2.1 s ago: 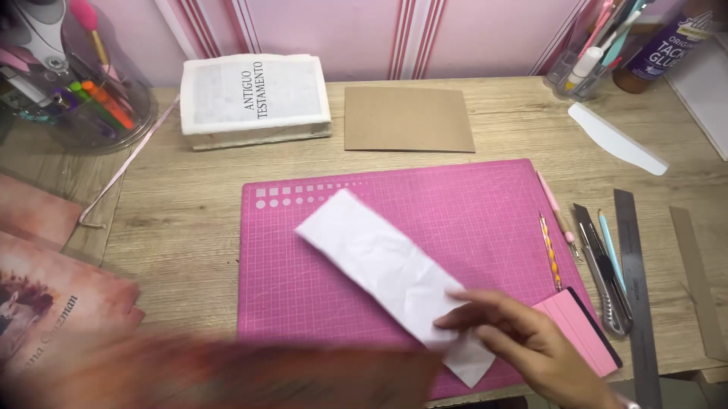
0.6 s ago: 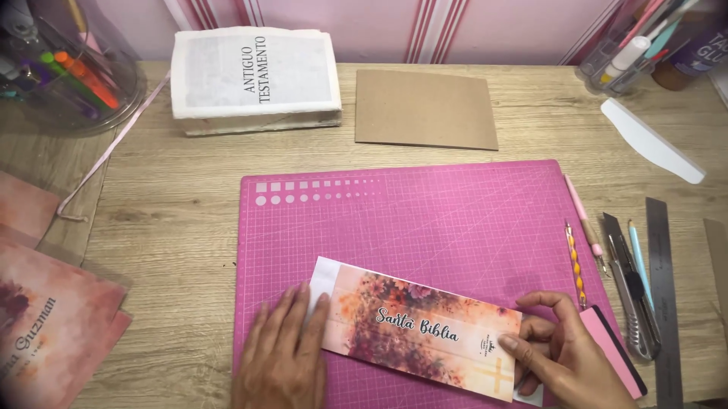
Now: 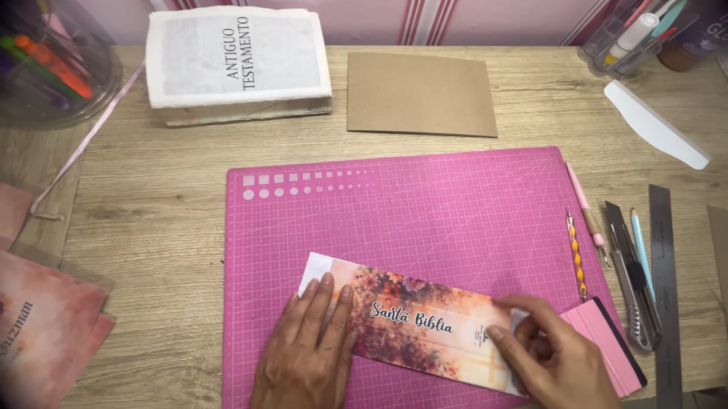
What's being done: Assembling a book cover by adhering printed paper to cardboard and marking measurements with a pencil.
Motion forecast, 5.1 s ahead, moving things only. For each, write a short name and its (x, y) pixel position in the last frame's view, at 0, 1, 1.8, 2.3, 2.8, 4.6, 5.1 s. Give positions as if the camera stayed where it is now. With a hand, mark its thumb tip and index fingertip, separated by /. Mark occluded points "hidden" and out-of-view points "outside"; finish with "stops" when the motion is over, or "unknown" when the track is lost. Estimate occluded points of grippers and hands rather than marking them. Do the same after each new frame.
white paper strip: (317, 269) (306, 300) stops
floral Santa Biblia spine print: (419, 325) (412, 324) (399, 320) stops
pink squeegee with black edge: (605, 344) (605, 344) (598, 354) (507, 333) (503, 322) (351, 280) (316, 278)
left hand: (355, 333)/(347, 289) (360, 353)/(367, 277) (459, 401)/(467, 379) (466, 394)/(473, 356) (470, 386)/(476, 351) (479, 367)/(492, 341) (470, 366)/(481, 346)
right hand: (495, 340)/(497, 307) (451, 372)/(458, 299) (581, 370)/(597, 319) (522, 345)/(505, 322) (503, 337)/(505, 326) (358, 299)/(383, 290) (319, 293)/(346, 287)

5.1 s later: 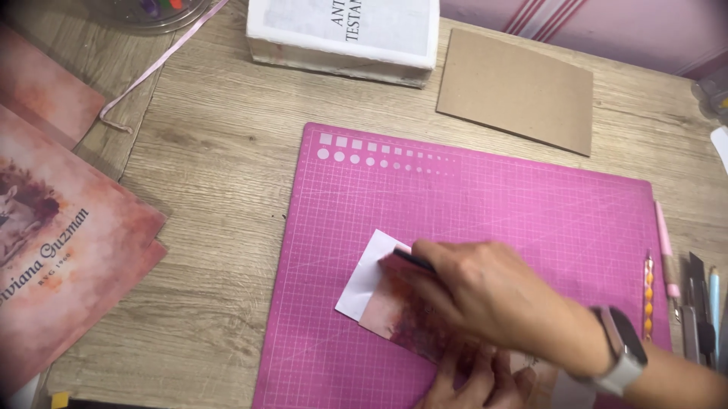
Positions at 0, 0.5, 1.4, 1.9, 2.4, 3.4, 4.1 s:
floral Santa Biblia spine print: (407, 316) (407, 316) (407, 316) (407, 316) (407, 316) (407, 316) (433, 315)
pink squeegee with black edge: (407, 266) (556, 390) (395, 308) (417, 296) (420, 319) (554, 402) (658, 353)
left hand: (509, 386)/(530, 370) (414, 342)/(446, 310) (379, 318)/(405, 237) (383, 328)/(402, 234) (381, 325)/(407, 289) (380, 322)/(411, 287) (395, 326)/(405, 224)
right hand: (399, 281)/(423, 281) (551, 377)/(561, 333) (396, 326)/(411, 311) (413, 315)/(432, 296) (415, 343)/(436, 307) outside (644, 360)/(697, 322)

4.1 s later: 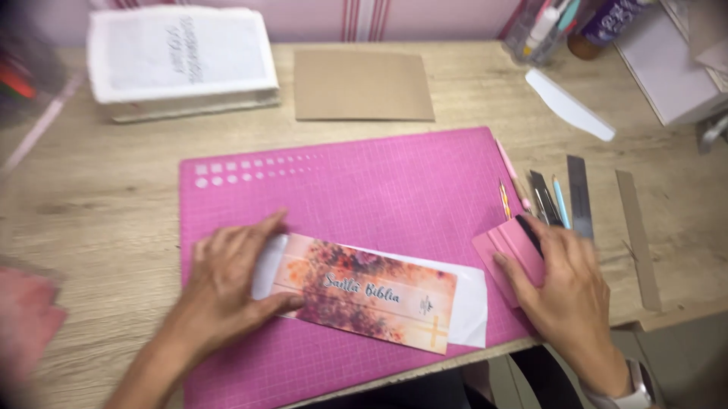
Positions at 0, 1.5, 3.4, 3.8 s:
floral Santa Biblia spine print: (364, 293) (373, 200) (347, 230) (261, 209)
pink squeegee with black edge: (508, 252) (512, 272) stops
left hand: (300, 304)/(283, 215) (348, 273)/(328, 263) unknown
right hand: (500, 261)/(529, 219) (407, 150)/(398, 121) (359, 129)/(340, 91) (338, 138)/(335, 160)

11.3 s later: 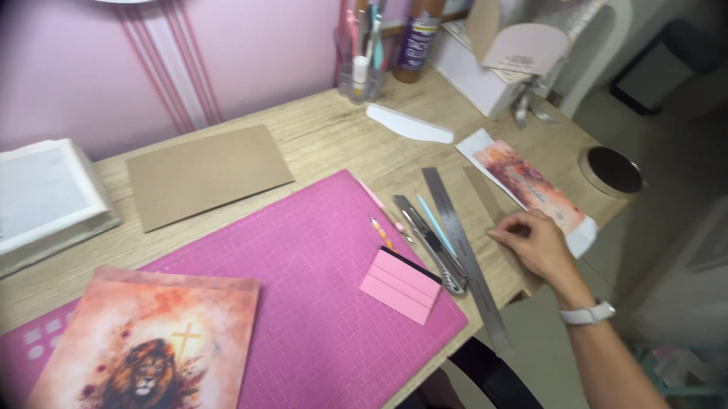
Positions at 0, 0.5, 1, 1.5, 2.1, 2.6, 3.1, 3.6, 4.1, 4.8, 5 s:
lion and lamb cover print: hidden hidden hidden hidden (201, 389) (169, 249) (139, 208) (105, 65) (109, 76) outside outside
brown cardboard cover panel: (209, 175) (209, 175) (209, 175) (209, 175) (187, 181) (260, 140) (219, 118) (121, 64) (125, 74) (77, 75) (61, 75)
right hand: (490, 238)/(497, 230) (468, 216)/(467, 214) (369, 303)/(343, 270) (315, 234)/(291, 205) (216, 220)/(158, 138) (273, 156)/(258, 156) (254, 206)/(244, 164) (208, 68)/(235, 54) (211, 62)/(237, 64) (254, 150)/(253, 107) (223, 138)/(230, 115)

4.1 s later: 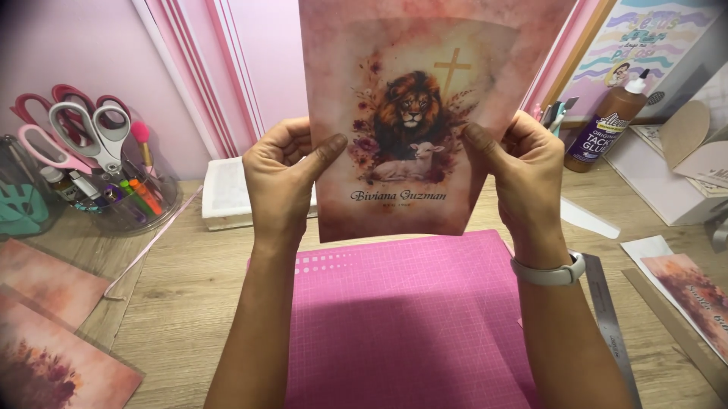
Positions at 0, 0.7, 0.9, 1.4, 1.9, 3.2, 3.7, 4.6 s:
lion and lamb cover print: (412, 123) (351, 97) (351, 83) (383, 111) (381, 99) (388, 97) (389, 110) (377, 107)
brown cardboard cover panel: (412, 123) (398, 120) (394, 119) (383, 116) (380, 107) (387, 106) (389, 113) (376, 116)
left hand: (350, 139)/(332, 124) (300, 127)/(278, 112) (307, 128)/(288, 116) (279, 109)/(244, 97) (267, 100)/(229, 82) (265, 115)/(207, 102) (264, 149)/(226, 28) (249, 134)/(226, 58)
right hand: (464, 125)/(476, 128) (450, 186)/(456, 157) (431, 172)/(439, 159) (480, 114)/(510, 82) (502, 108)/(522, 93) (532, 94)/(563, 69) (534, 124)/(584, 32) (516, 170)/(566, 63)

